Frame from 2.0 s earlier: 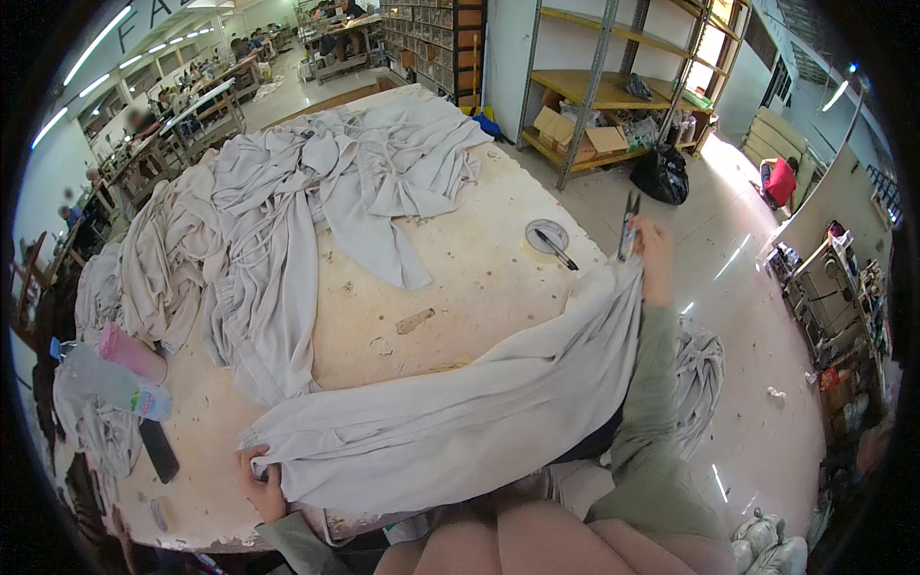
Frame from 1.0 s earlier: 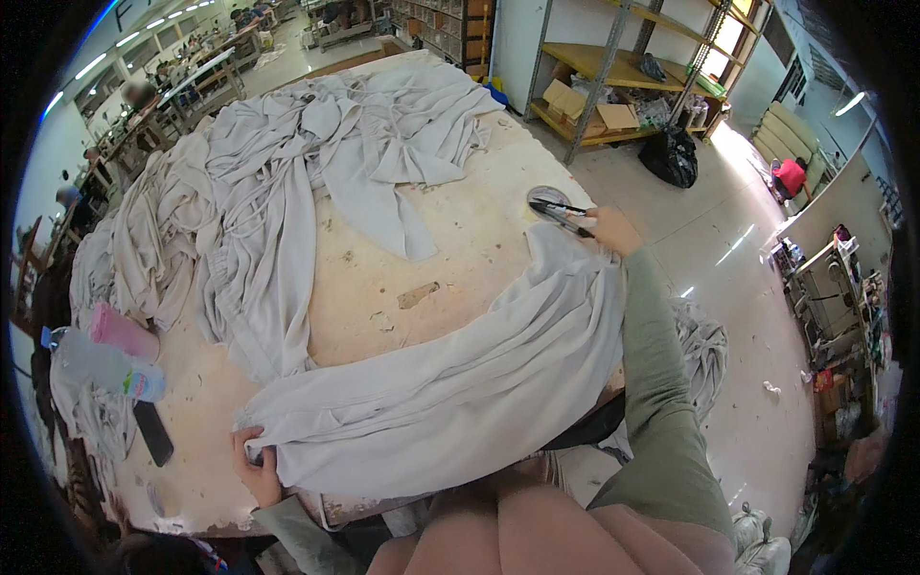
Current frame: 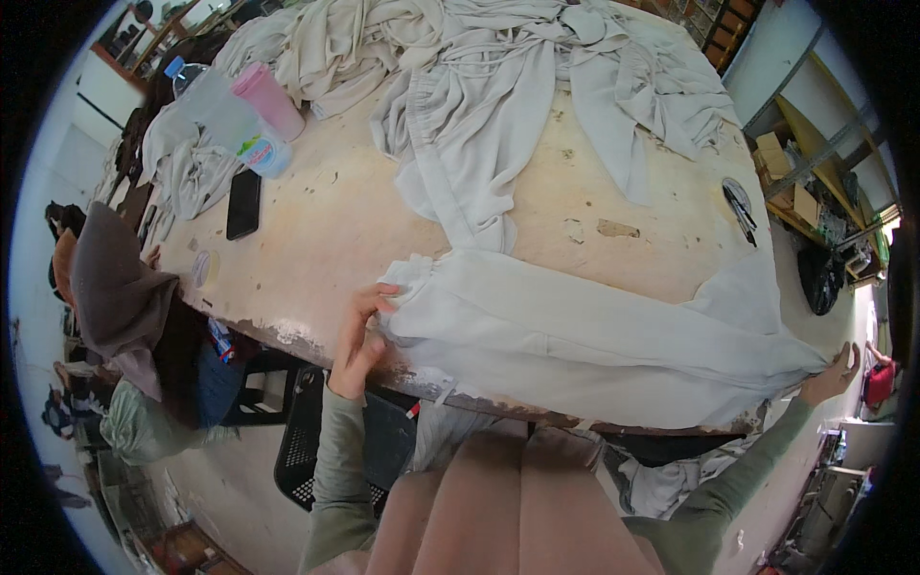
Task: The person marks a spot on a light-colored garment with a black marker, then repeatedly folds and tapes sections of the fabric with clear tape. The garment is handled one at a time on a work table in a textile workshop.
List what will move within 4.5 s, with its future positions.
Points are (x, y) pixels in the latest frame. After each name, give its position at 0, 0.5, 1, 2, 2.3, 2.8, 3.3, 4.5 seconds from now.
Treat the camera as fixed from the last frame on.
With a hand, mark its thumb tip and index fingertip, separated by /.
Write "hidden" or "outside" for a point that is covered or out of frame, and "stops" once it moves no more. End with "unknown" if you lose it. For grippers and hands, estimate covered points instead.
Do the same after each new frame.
light grey garment: (575, 342) (618, 313) (584, 305) (611, 287) (552, 295) (596, 291) (561, 296) (626, 300)
left hand: (392, 327)/(399, 306) (428, 302)/(420, 287) (439, 270)/(441, 249) (474, 253)/(464, 218) (439, 329)/(426, 254) (446, 276)/(459, 255) (413, 275)/(408, 246) (227, 206)/(223, 187)
right hand: (843, 346)/(847, 341) (464, 314)/(477, 284) (566, 215)/(569, 216) (499, 249)/(521, 244) (542, 197)/(557, 202) (538, 211)/(554, 211) (553, 188)/(562, 196) (860, 315)/(853, 311)

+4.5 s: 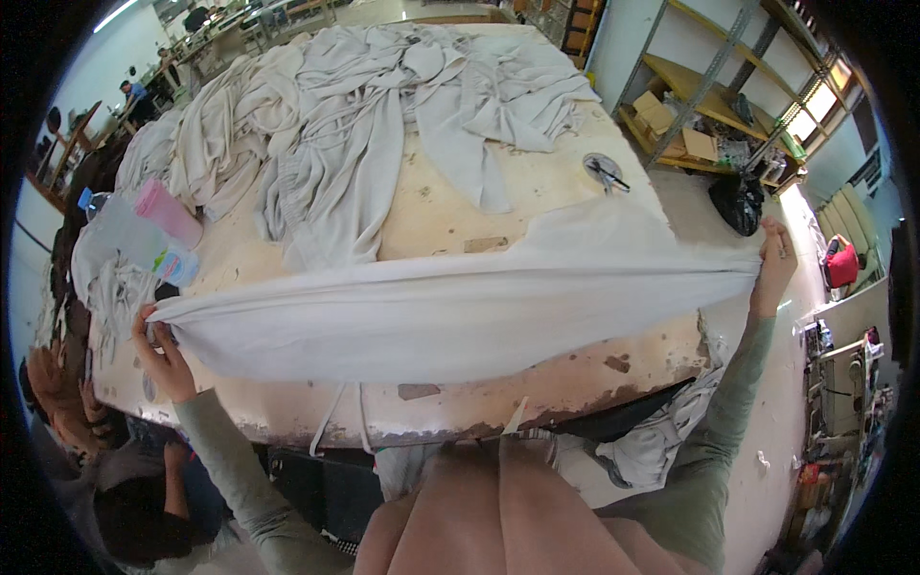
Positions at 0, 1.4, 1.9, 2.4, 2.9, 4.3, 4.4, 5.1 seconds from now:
light grey garment: (467, 309) (471, 308) (460, 315) (461, 425) (443, 344) (745, 384) (727, 380) (711, 372)
left hand: (154, 322)/(147, 306) (190, 391)/(187, 383) (199, 384)/(198, 375) (152, 404)/(139, 389) (214, 314)/(199, 293) (435, 233)/(432, 210) (434, 235)/(432, 212) (407, 237)/(407, 221)
right hand: (769, 216)/(761, 217) (680, 312)/(681, 313) (659, 308)/(663, 306) (725, 420)/(721, 406) (580, 284)/(589, 244) (717, 380)/(743, 367) (688, 388)/(714, 376) (646, 408)/(675, 390)

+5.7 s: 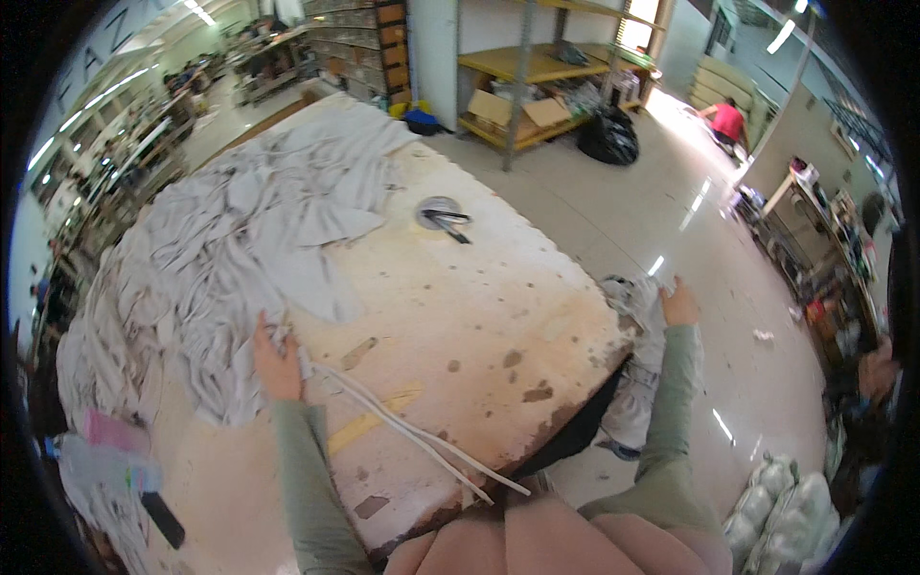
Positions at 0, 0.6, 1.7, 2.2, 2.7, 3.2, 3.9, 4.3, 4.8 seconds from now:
light grey garment with elastic waistband and label: (295, 237) (295, 237) (288, 390) (253, 495) (366, 482) (241, 376) (281, 396) (296, 413) (269, 411)
left hand: (288, 336)/(263, 313) (226, 358)/(215, 355) (323, 529)/(314, 500) outside (280, 528)/(261, 494) (173, 465)/(149, 429) (288, 556)/(280, 548) (308, 569)/(299, 565) (520, 499)/(513, 481)
right hand: (655, 295)/(668, 283) (352, 239)/(350, 211) (354, 407)/(326, 404) (485, 462)/(465, 441) (478, 356)/(452, 329) (389, 284)/(357, 255) (540, 343)/(517, 336) (558, 322)/(535, 305) (321, 530)/(288, 525)

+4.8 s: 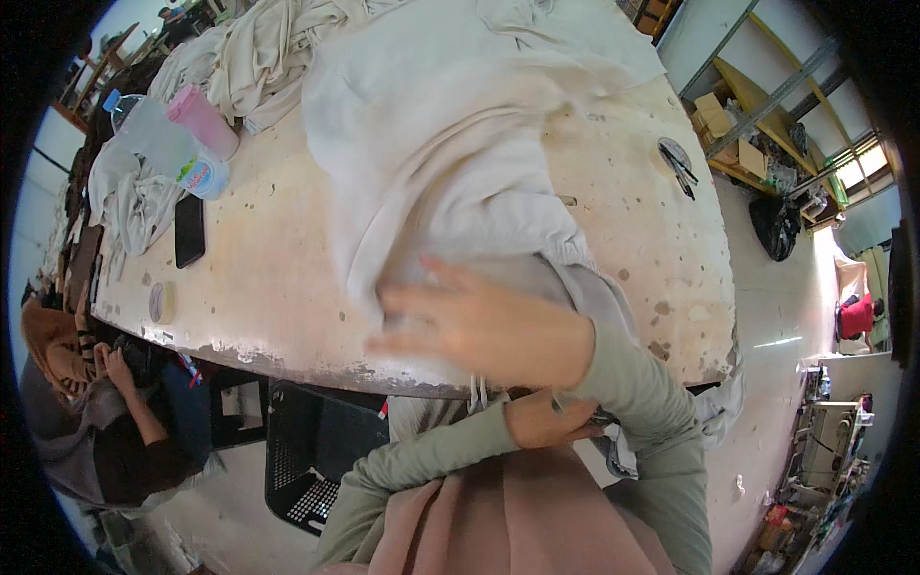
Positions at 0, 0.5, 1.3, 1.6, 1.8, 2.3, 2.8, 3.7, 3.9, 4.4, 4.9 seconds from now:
light grey garment with elastic waistband and label: (460, 180) (452, 218) (495, 207) (484, 201) (478, 220) (495, 207) (489, 186) (501, 187) (507, 188) (499, 212) (479, 212)
left hand: (579, 427)/(583, 407) (330, 344)/(349, 317) (358, 346)/(361, 331) (346, 350)/(348, 350) (345, 350)/(352, 351) (350, 304)/(355, 314) (173, 276)/(183, 271) (371, 246)/(376, 226) (364, 246)/(366, 230) (263, 304)/(257, 306) (288, 261)/(280, 257)
right hand: (431, 331)/(394, 303) (617, 323)/(621, 288) (592, 312)/(579, 284) (539, 298)/(525, 277) (573, 312)/(566, 295) (565, 319)/(563, 309) (631, 291)/(627, 276) (671, 268)/(661, 276) (674, 279)/(663, 282) (737, 391)/(734, 375) (758, 413)/(753, 407)

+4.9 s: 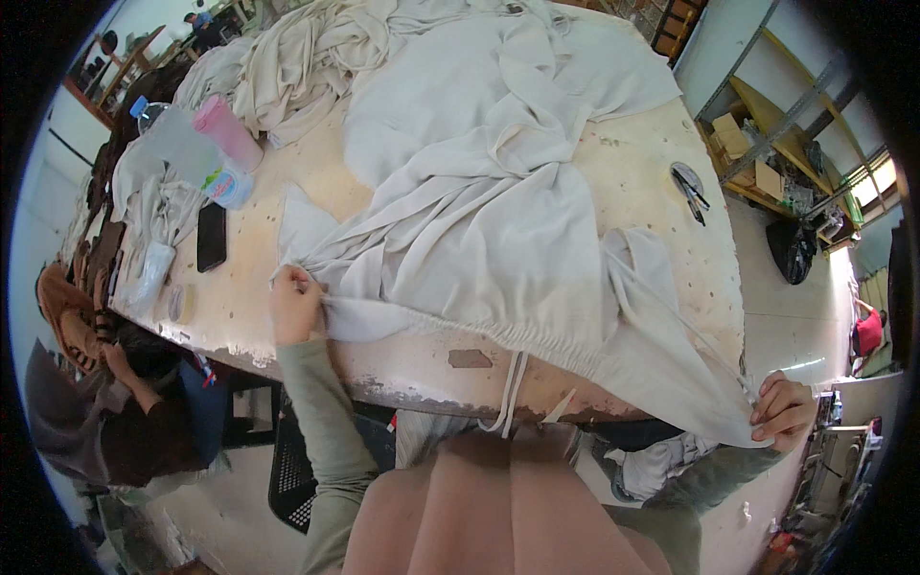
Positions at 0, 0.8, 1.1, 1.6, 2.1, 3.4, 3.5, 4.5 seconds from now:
light grey garment with elastic waistband and label: (489, 237) (509, 183) (510, 193) (536, 202) (556, 203) (518, 206) (517, 206) (490, 217)
left hand: (306, 274)/(299, 269) (548, 257)/(555, 245) (544, 271)/(552, 260) (490, 253)/(507, 219) (533, 349)/(536, 330) (478, 307)/(469, 253) (514, 325)/(506, 260) (243, 217)/(257, 222)
right hand: (758, 441)/(754, 435) (569, 261)/(570, 237) (572, 276)/(572, 246) (719, 218)/(715, 209) (742, 230)/(739, 219) (605, 270)/(609, 251) (578, 288)/(580, 266) (738, 311)/(718, 345)

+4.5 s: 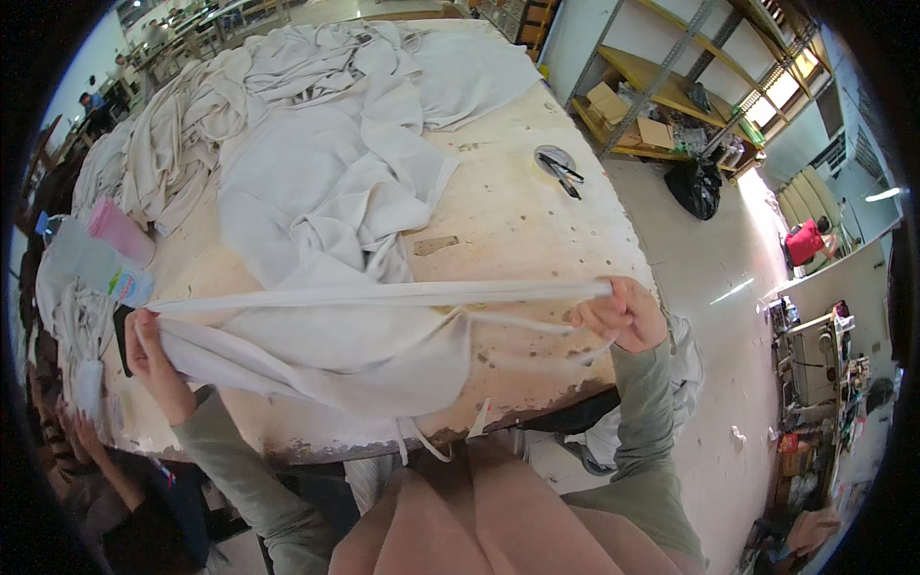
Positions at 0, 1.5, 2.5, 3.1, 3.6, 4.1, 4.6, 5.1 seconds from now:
light grey garment with elastic waistband and label: (338, 266) (328, 280) (331, 304) (327, 275) (331, 258) (334, 271) (340, 260) (350, 244)
left hand: (143, 318)/(158, 320) (173, 359)/(184, 353) (195, 387)/(215, 401) (398, 321)/(393, 281) (424, 299)/(425, 301) (429, 310)/(427, 301) (430, 337)/(435, 305) (376, 301)/(378, 282)
right hand: (631, 274)/(620, 313) (580, 252)/(572, 245) (658, 234)/(643, 225) (451, 297)/(446, 267) (434, 273)/(421, 272) (459, 277)/(459, 280) (444, 299)/(439, 286) (419, 298)/(418, 283)

